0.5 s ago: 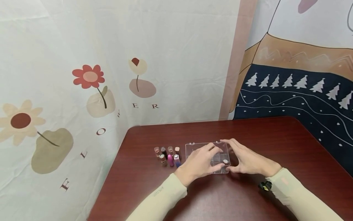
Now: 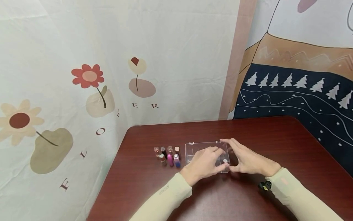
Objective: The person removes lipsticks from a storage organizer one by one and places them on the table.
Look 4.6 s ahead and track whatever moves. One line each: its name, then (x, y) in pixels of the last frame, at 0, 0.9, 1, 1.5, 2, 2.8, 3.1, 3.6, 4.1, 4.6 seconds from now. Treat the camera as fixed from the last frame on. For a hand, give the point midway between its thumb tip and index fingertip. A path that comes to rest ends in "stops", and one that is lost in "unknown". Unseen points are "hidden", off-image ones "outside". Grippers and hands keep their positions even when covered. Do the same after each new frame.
lipstick with a silver and clear case: (224, 163) (225, 162) (225, 162) (222, 160) (216, 158) (205, 156) (200, 155) (191, 152) (181, 151) (173, 153)
left hand: (221, 161) (221, 159) (221, 158) (219, 156) (212, 154) (200, 152) (195, 151) (186, 149) (176, 148) (167, 150)

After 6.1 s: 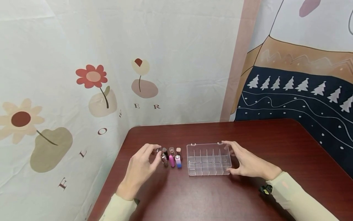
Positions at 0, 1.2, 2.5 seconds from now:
lipstick with a silver and clear case: (162, 155) (155, 154) (158, 159)
left hand: (154, 151) (148, 151) (151, 158)

